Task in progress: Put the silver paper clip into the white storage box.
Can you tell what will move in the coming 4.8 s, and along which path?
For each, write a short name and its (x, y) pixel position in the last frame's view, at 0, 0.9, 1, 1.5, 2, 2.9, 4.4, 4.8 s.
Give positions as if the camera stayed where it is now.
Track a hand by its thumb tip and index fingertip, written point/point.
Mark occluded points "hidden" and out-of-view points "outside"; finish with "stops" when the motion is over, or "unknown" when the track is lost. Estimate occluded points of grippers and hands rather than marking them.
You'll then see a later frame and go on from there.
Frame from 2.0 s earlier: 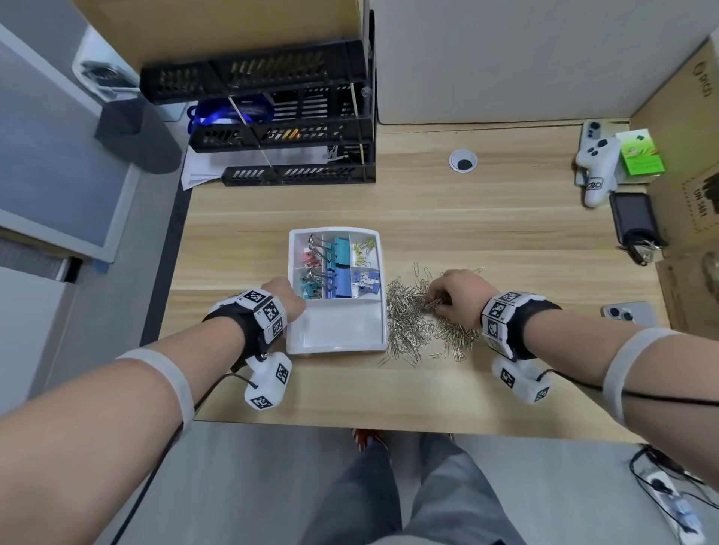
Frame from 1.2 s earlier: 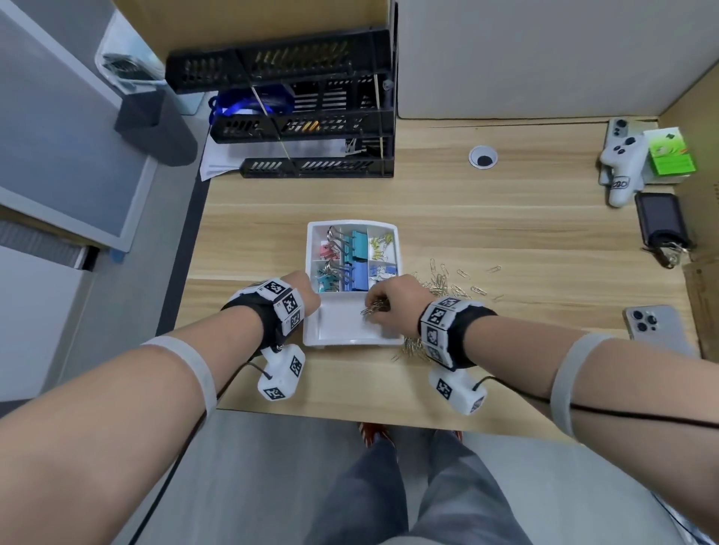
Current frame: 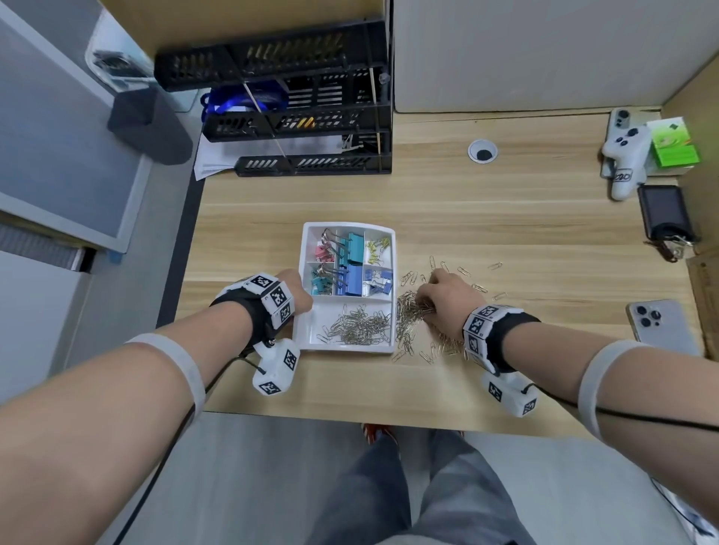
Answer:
pile of silver paper clips: (418, 314) (390, 310) (370, 321) (428, 334) (424, 318) (419, 316) (431, 318) (420, 319)
right hand: (426, 317)/(419, 300) (383, 316)/(385, 311) (368, 323)/(367, 315) (397, 300)/(390, 288) (441, 351)/(432, 287) (429, 312)/(421, 312) (474, 356)/(474, 275) (434, 342)/(426, 292)

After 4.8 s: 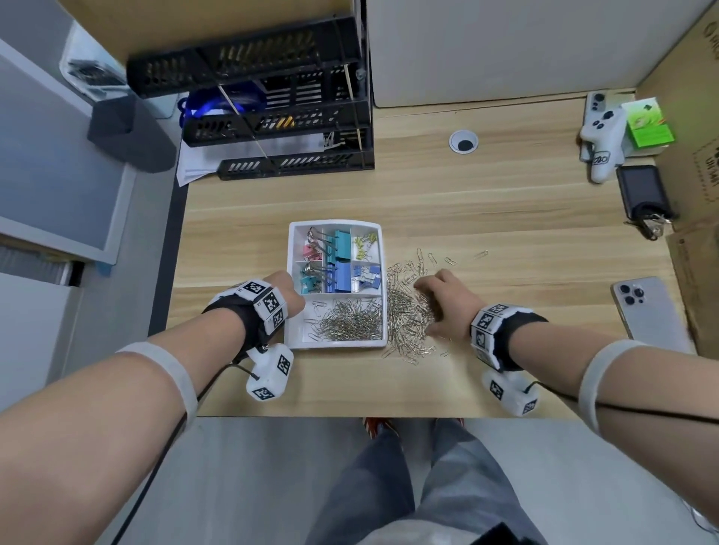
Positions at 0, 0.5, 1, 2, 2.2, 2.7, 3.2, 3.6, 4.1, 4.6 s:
pile of silver paper clips: (410, 311) (413, 311) (409, 309) (402, 307) (402, 306) (412, 308) (408, 302) (353, 322) (413, 308) (409, 310)
right hand: (426, 333)/(415, 284) (484, 346)/(477, 320) (429, 359)/(422, 291) (400, 337)/(398, 282) (398, 327)/(393, 290) (420, 303)/(412, 299) (400, 298)/(397, 293) (355, 329)/(348, 319) (424, 284)/(421, 261) (419, 297)/(411, 270)

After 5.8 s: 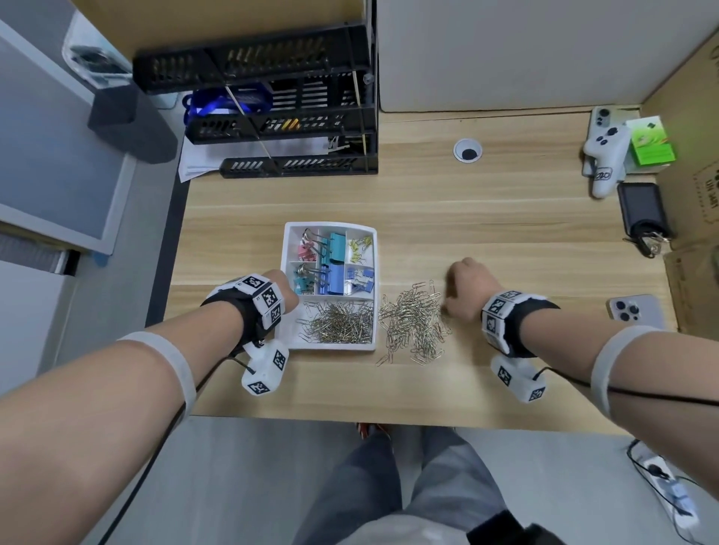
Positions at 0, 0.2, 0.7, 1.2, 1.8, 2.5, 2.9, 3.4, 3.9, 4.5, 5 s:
pile of silver paper clips: (412, 321) (408, 321) (399, 315) (398, 315) (402, 319) (379, 305) (344, 324) (406, 323) (402, 324) (399, 324) (395, 319)
right hand: (448, 301)/(453, 281) (416, 323)/(418, 300) (391, 341)/(397, 289) (389, 334)/(393, 289) (406, 311)/(397, 308) (368, 309)/(365, 306) (344, 328)/(335, 319) (410, 345)/(415, 275) (411, 346)/(402, 302) (399, 369)/(404, 299) (401, 322)/(392, 313)

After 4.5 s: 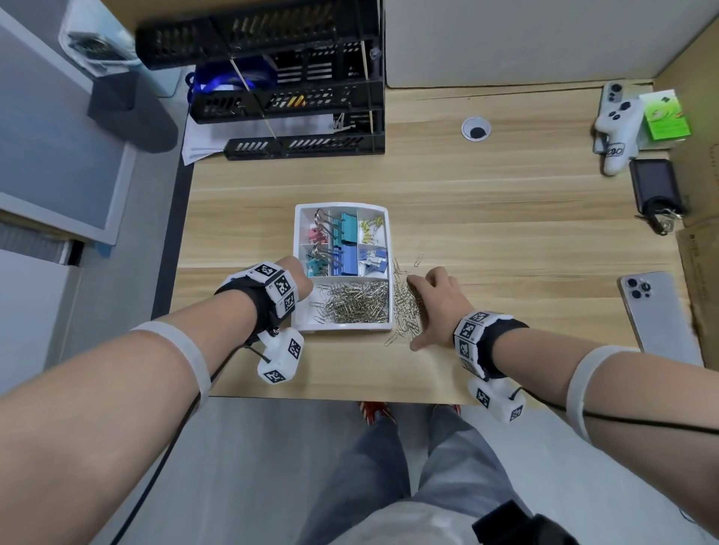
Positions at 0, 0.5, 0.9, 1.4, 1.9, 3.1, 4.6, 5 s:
pile of silver paper clips: (408, 305) (403, 300) (412, 296) (404, 286) (354, 304) (396, 312) (410, 313) (361, 299)
left hand: (298, 283)/(297, 290) (297, 283)/(296, 290) (298, 283)/(297, 289) (298, 282)/(297, 290) (298, 283)/(297, 288) (285, 282)/(282, 284) (282, 284)/(281, 292) (288, 290)/(288, 298)
right hand: (409, 348)/(412, 279) (410, 302)/(401, 293) (421, 297)/(413, 297) (396, 290)/(393, 288) (355, 312)/(344, 304) (393, 331)/(390, 296) (409, 302)/(401, 300) (361, 304)/(356, 302)

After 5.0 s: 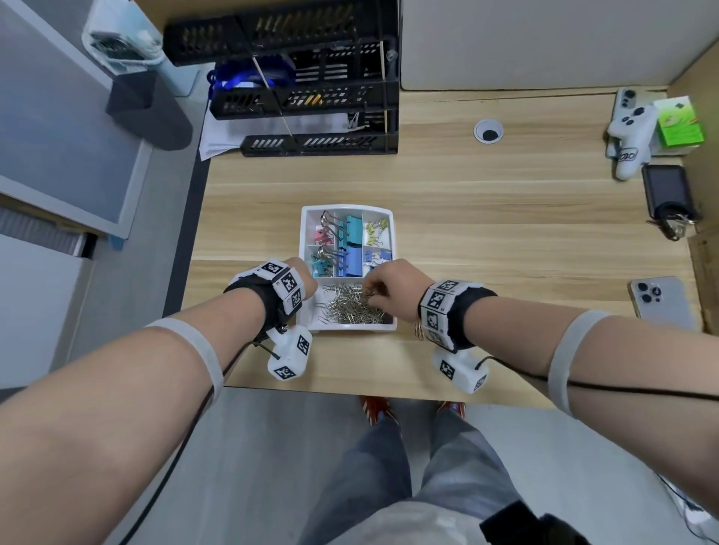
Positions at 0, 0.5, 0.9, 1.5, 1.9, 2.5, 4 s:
pile of silver paper clips: (371, 294) (429, 313) (429, 313) (429, 313) (425, 309) (412, 312) (417, 314)
right hand: (371, 299)/(366, 297) (422, 283)/(416, 271) (459, 319)/(449, 286) (468, 308)/(452, 289) (432, 328)/(427, 282) (421, 314)/(410, 307) (435, 296)/(421, 275)

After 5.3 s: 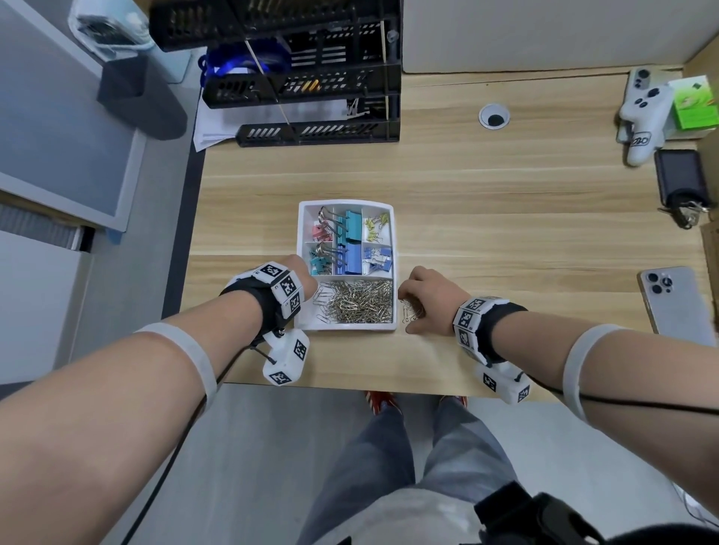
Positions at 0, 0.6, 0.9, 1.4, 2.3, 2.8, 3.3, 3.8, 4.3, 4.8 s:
pile of silver paper clips: (410, 309) (416, 308) (415, 310) (414, 308) (422, 305) (421, 306) (413, 313) (410, 316) (425, 313) (423, 315)
right hand: (406, 329)/(400, 294) (420, 310)/(409, 306) (415, 332)/(405, 295) (424, 307)/(409, 308) (416, 279)/(408, 273) (436, 304)/(421, 301) (422, 325)/(406, 310) (404, 332)/(401, 304) (426, 333)/(419, 308) (428, 317)/(416, 311)

